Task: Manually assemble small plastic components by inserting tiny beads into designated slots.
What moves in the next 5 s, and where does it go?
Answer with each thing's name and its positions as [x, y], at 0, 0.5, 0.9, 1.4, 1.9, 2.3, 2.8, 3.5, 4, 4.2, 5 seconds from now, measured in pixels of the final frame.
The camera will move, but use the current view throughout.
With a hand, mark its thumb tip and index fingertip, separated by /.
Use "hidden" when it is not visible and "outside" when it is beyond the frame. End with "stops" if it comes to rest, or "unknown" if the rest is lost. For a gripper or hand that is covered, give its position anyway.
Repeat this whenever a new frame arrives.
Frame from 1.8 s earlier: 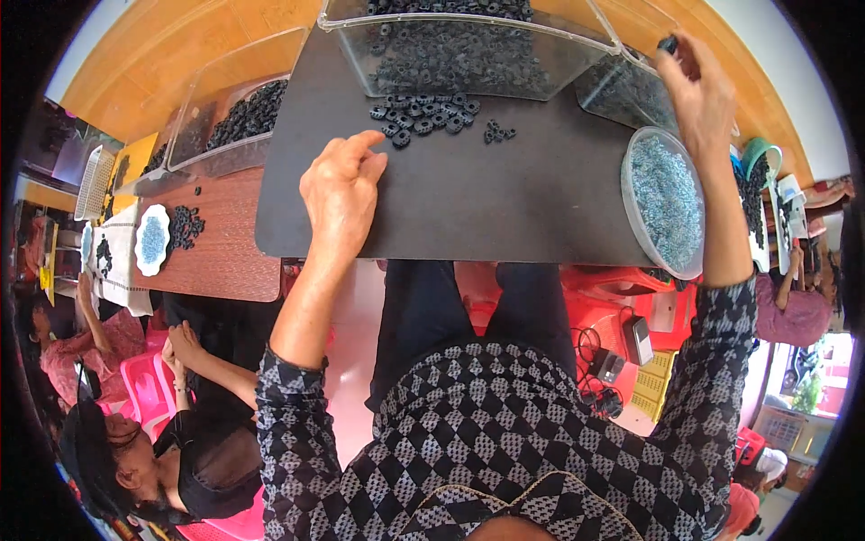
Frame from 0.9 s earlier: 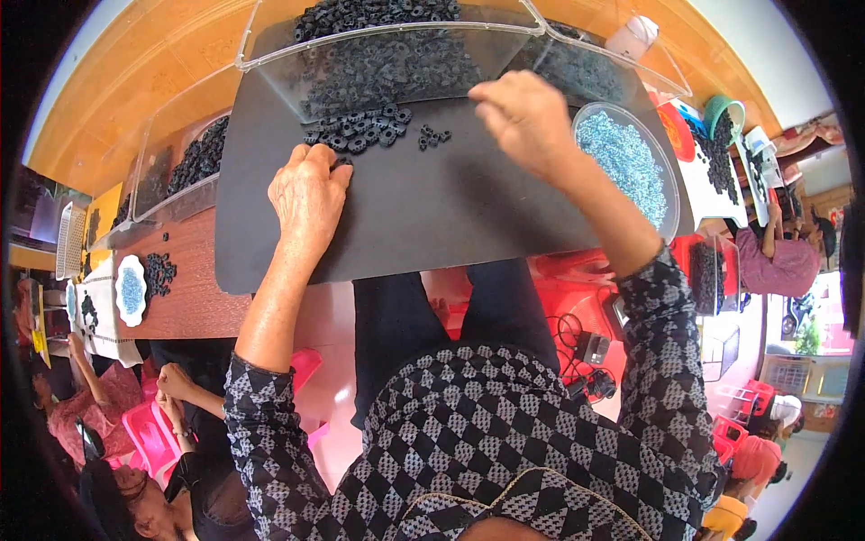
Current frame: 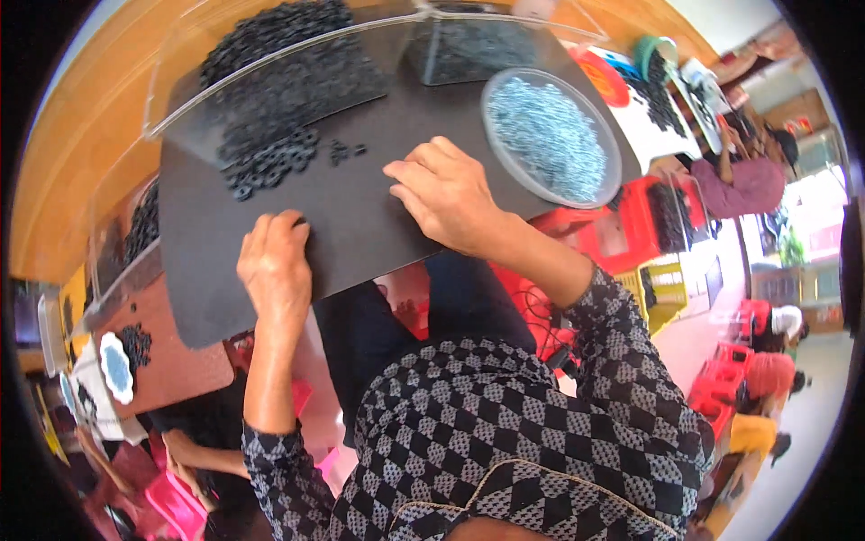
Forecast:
black oval plastic housing: [301, 222] [342, 243] [365, 234] [367, 239] [359, 240] [357, 240] [361, 239] stops
bunch of small silver-blue springs: hidden hidden hidden hidden hidden hidden hidden [535, 113] [397, 133] [377, 161] [377, 159]
left hand: [299, 227]/[298, 219] [343, 248]/[336, 243] [367, 243]/[359, 232] [368, 247]/[361, 239] [365, 245]/[354, 238] [363, 244]/[352, 238] [365, 243]/[354, 235] stops
right hand: [401, 191]/[395, 171] [529, 152]/[531, 133] [524, 134]/[527, 127] [517, 153]/[516, 123] [514, 140]/[514, 114] [510, 142]/[500, 120] [517, 143]/[503, 130] [532, 109]/[526, 97] [410, 135]/[400, 120] [400, 162]/[384, 139] [433, 176]/[427, 163]

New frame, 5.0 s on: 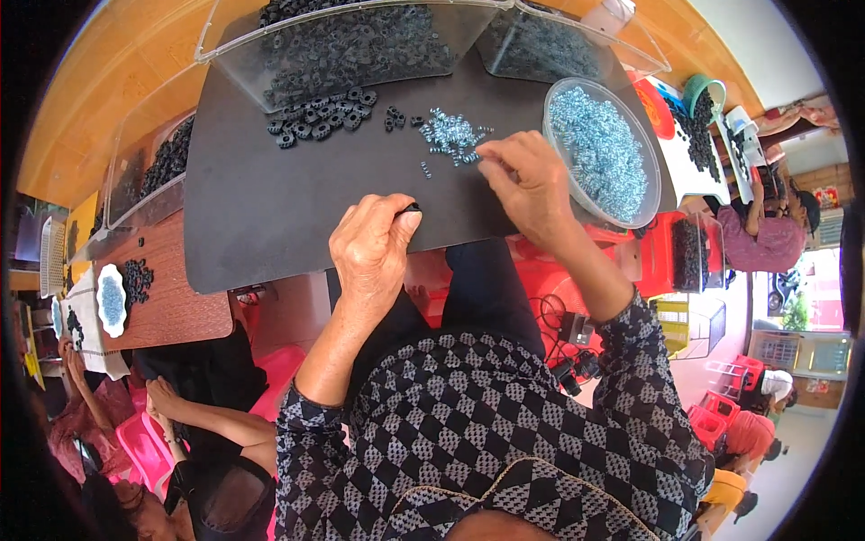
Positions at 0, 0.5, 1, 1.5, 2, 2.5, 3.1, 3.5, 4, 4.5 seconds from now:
black oval plastic housing: [412, 207] [404, 203] [400, 206] [407, 213] [390, 205] [392, 199] [385, 200] [397, 210] [405, 214] [415, 218]
small silver-blue spring: [426, 169] [434, 165] [426, 191] [413, 206] hidden hidden hidden hidden hidden hidden
small black plastic plunger: [416, 120] [416, 120] [416, 120] [416, 120] [416, 120] [416, 117] [401, 124] [405, 191] [414, 204] hidden
left hand: [416, 216]/[406, 205] [407, 211]/[401, 200] [404, 216]/[403, 197] [407, 220]/[403, 205] [394, 210]/[388, 196] [392, 204]/[388, 191] [389, 207]/[385, 185] [397, 215]/[395, 194] [403, 221]/[401, 201] [411, 221]/[410, 210]
right hand: [489, 164]/[486, 150] [450, 180]/[449, 172] [444, 193]/[443, 179] [432, 209]/[422, 192] [415, 233]/[399, 202] [426, 118]/[421, 108] [423, 143]/[414, 132] [415, 191]/[408, 175] [426, 208]/[417, 191] [427, 217]/[420, 202]

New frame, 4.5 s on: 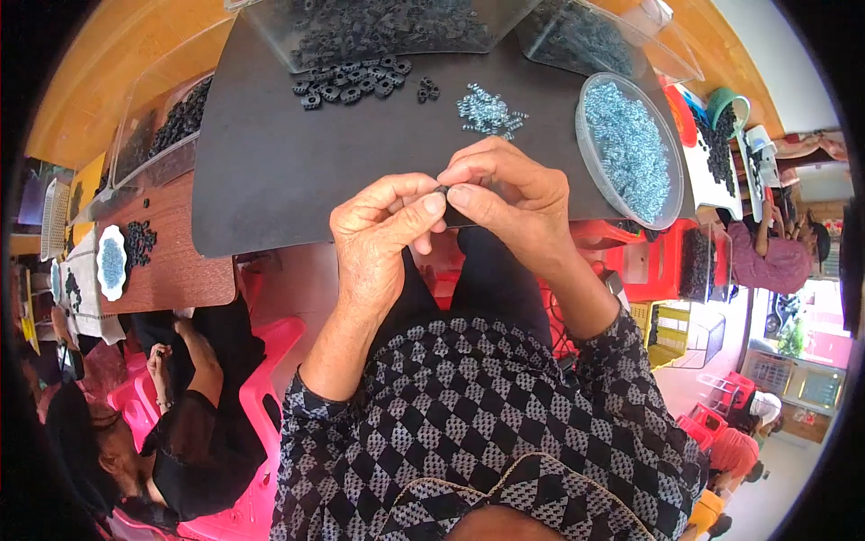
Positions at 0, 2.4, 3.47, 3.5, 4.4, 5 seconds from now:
black oval plastic housing: [442, 193] [432, 208] [427, 210] [426, 211] [424, 208] [420, 216]
left hand: [438, 196]/[436, 185] [435, 217]/[434, 199] [429, 215]/[428, 202] [429, 215]/[428, 202] [425, 214]/[421, 196] [423, 219]/[417, 206]
right hand: [455, 194]/[450, 178] [459, 204]/[450, 184] [450, 208]/[445, 185] [449, 207]/[444, 184] [448, 208]/[447, 194] [443, 212]/[439, 191]

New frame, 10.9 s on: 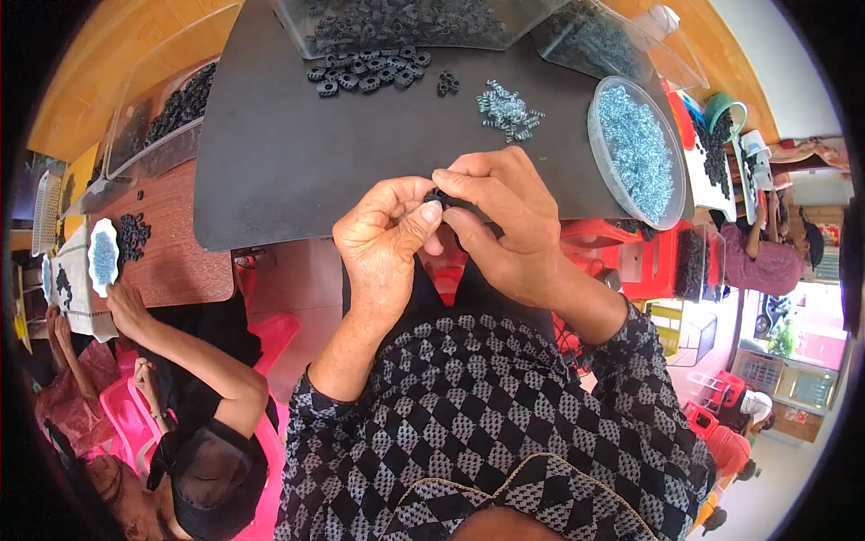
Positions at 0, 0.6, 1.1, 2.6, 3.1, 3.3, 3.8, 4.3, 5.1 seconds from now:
black oval plastic housing: [435, 197] [436, 196] [432, 199] [536, 80] outside hidden hidden hidden hidden
black oval plastic housing: hidden hidden hidden hidden hidden [316, 93] [317, 100] [328, 127] [408, 169]
small silver-blue spring: hidden hidden hidden hidden hidden hidden hidden [504, 140] [485, 136]
left hand: [436, 202]/[431, 186] [435, 198]/[433, 181] [430, 197]/[431, 185] [322, 152]/[315, 132] [374, 85]/[386, 61] [307, 104]/[311, 80] [323, 107]/[315, 91] [318, 134]/[322, 115] [397, 180]/[401, 161]
right hand: [457, 207]/[449, 177] [449, 214]/[443, 174] [437, 209]/[431, 181] [533, 101]/[545, 62] outside outside [517, 55]/[518, 41] [510, 156]/[519, 147] [483, 149]/[495, 135]

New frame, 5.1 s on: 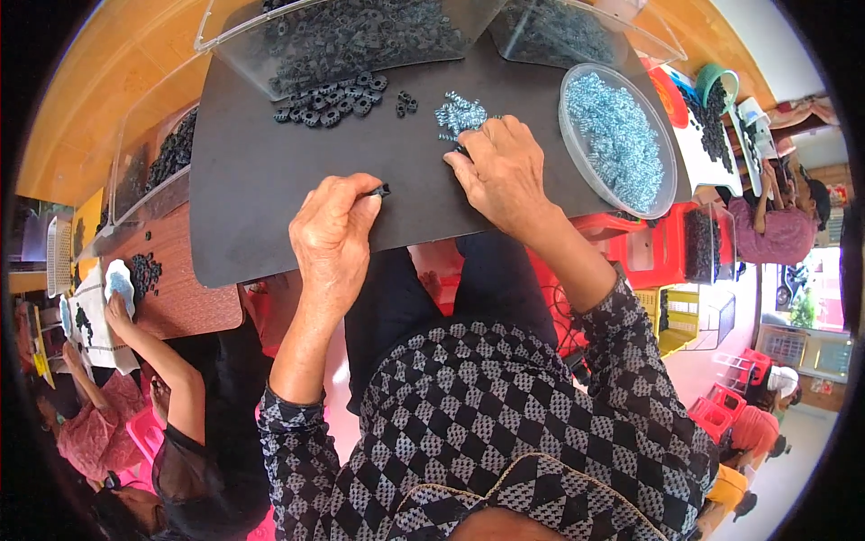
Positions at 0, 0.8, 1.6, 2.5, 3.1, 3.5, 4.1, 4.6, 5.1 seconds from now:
black oval plastic housing: [380, 191] [408, 195] [402, 195] [392, 187] [395, 195] [394, 197] stops
small silver-blue spring: [456, 147] [419, 190] hidden hidden hidden hidden hidden hidden hidden
small black plastic plunger: hidden hidden hidden [418, 101] [404, 181] [402, 187] stops
left hand: [372, 203]/[371, 185] [401, 198]/[404, 183] [398, 201]/[399, 180] [389, 192]/[388, 172] [390, 201]/[394, 183] [393, 204]/[393, 186] stops
right hand: [456, 160]/[464, 144] [435, 185]/[427, 178] [412, 182]/[414, 180] [430, 106]/[436, 102] [414, 185]/[413, 186] [413, 192]/[419, 185] [407, 195]/[410, 188] stops

